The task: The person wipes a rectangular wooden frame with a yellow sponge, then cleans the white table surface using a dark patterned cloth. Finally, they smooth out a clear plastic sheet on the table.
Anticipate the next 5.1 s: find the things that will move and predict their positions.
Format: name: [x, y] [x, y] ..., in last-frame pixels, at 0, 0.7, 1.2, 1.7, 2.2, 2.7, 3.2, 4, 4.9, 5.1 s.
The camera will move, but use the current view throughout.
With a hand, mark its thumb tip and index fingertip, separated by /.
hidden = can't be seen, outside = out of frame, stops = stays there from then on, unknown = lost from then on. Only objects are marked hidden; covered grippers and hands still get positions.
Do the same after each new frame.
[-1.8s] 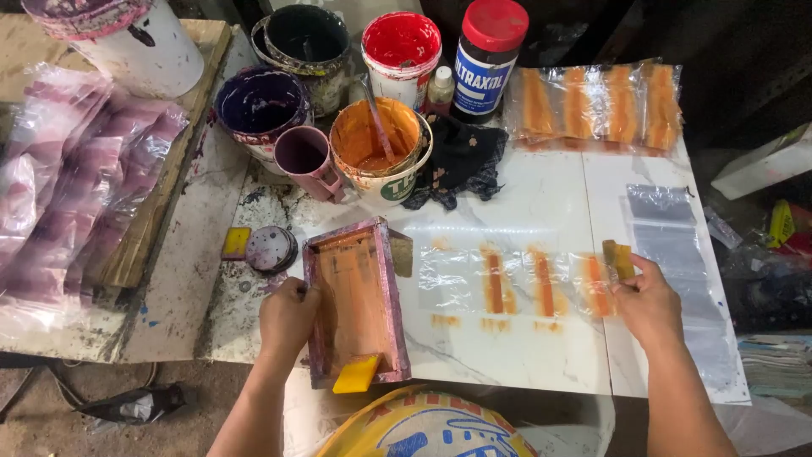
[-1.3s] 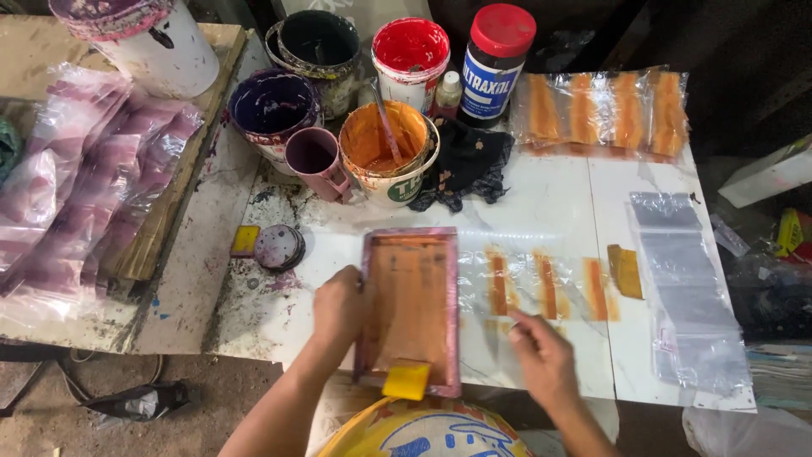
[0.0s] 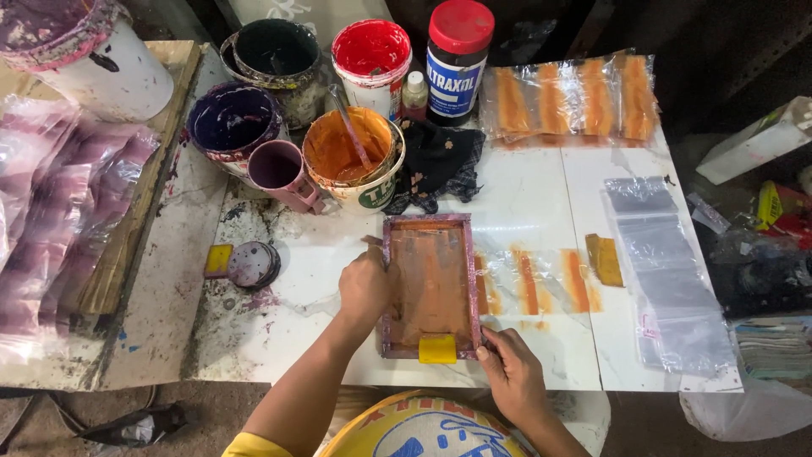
bright yellow sponge squeegee: [436, 349] [436, 349] [436, 349] [436, 349] [434, 328] [445, 245] [408, 236] [421, 338] [454, 326] [442, 242]
left hand: [386, 266]/[366, 240] [388, 258]/[366, 237] [392, 254]/[367, 236] [377, 276]/[369, 266] [411, 346]/[386, 292] [417, 362]/[388, 300] [417, 361]/[387, 299] [419, 354]/[390, 295] stops
right hand: [482, 350]/[482, 328] [479, 348]/[482, 324] [479, 347]/[482, 323] [481, 349]/[488, 321] [443, 333]/[436, 323] [451, 248]/[452, 240] [412, 238]/[414, 239] [423, 340]/[435, 334] [462, 309]/[459, 321] [444, 247]/[455, 247]

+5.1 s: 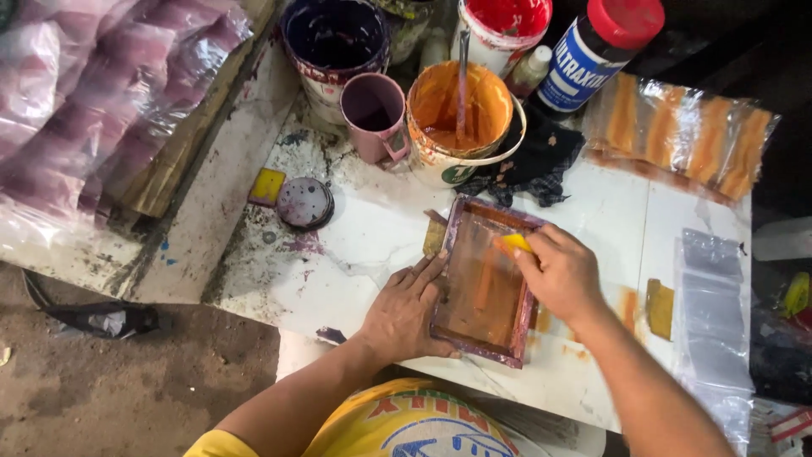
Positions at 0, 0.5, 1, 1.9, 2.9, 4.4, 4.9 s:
bright yellow sponge squeegee: [513, 244] [508, 238] [519, 236] [496, 264] [470, 311] [496, 244] [494, 239]
right hand: [515, 251]/[526, 253] [506, 246]/[512, 247] [518, 245]/[524, 243] [498, 273]/[500, 270] [468, 319]/[472, 318] [497, 256]/[502, 249] [495, 250]/[498, 244]

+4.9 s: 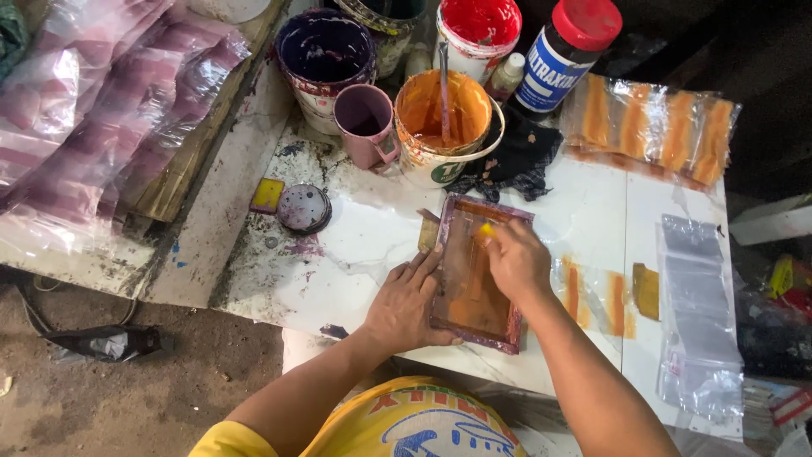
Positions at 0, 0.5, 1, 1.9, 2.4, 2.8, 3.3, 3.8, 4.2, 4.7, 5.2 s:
bright yellow sponge squeegee: [486, 231] [483, 213] [459, 318] [483, 243] [483, 252] [455, 309] [479, 235] [489, 233] [476, 225] [457, 323] [480, 243]
right hand: [487, 240]/[490, 235] [490, 221]/[489, 216] [471, 318]/[460, 320] [488, 250]/[488, 243] [488, 256]/[487, 255] [460, 319]/[461, 306] [484, 245]/[485, 240] [497, 239]/[493, 239] [485, 229]/[481, 228] [483, 330]/[460, 315] [483, 250]/[487, 243]

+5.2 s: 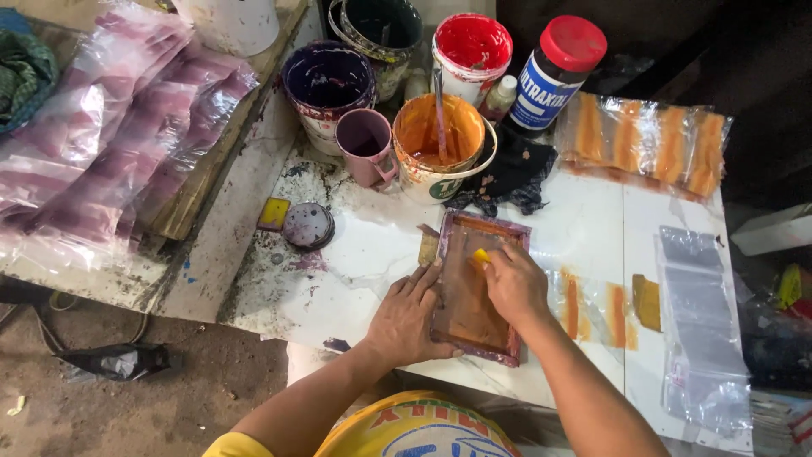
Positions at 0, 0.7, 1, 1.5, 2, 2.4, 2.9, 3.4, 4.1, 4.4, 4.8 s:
bright yellow sponge squeegee: [481, 258] [487, 233] [476, 274] [478, 291] [476, 264] [485, 231] [460, 331] [481, 245] [472, 291] [461, 333] [485, 248]
right hand: [484, 265]/[487, 257] [492, 239]/[492, 237] [484, 279]/[482, 278] [482, 300]/[481, 301] [482, 271]/[483, 268] [493, 235]/[491, 232] [467, 339]/[465, 328] [487, 251]/[486, 247] [479, 297]/[476, 293] [470, 337]/[469, 338] [491, 258]/[491, 255]

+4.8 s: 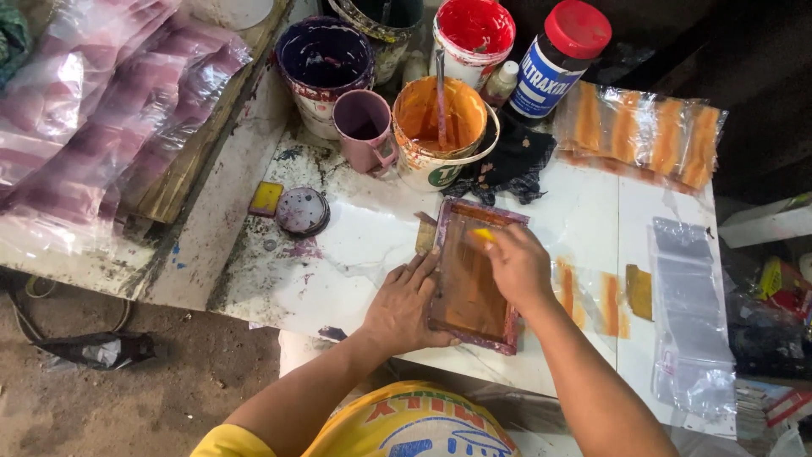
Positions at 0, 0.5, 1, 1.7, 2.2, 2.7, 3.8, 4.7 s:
bright yellow sponge squeegee: [482, 236] [480, 237] [488, 234] [487, 235] [479, 300] [483, 282] [449, 316] [481, 220]
left hand: [458, 339]/[436, 277] [455, 340]/[435, 277] [462, 337]/[438, 276] [457, 337]/[436, 280] [455, 340]/[435, 280] [453, 342]/[434, 282] [440, 337]/[444, 251] [443, 336]/[442, 262]
right hand: [488, 246]/[488, 243] [487, 240]/[486, 238] [494, 241]/[492, 236] [491, 236]/[497, 245] [488, 309]/[490, 315] [483, 296]/[488, 291] [460, 327]/[463, 327] [484, 225]/[485, 223]

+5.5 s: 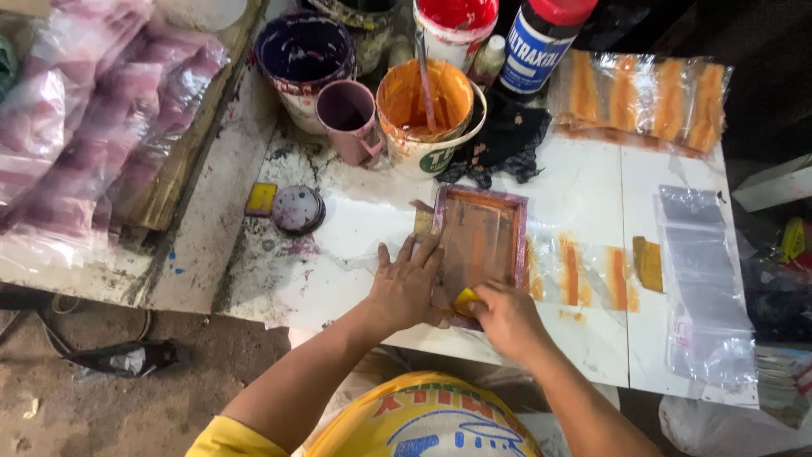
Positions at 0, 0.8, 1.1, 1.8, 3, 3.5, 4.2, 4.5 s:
bright yellow sponge squeegee: [466, 300] [450, 237] [445, 296] [497, 302] [465, 303] [481, 207] [476, 289] [494, 218]
left hand: [444, 322]/[440, 251] [452, 323]/[438, 234] stops
right hand: [471, 305]/[474, 305] [456, 239]/[451, 242] [455, 304]/[457, 306] [506, 299]/[497, 302] [476, 309]/[469, 305] [488, 214]/[489, 210] [481, 292]/[479, 293] [496, 220]/[500, 220]

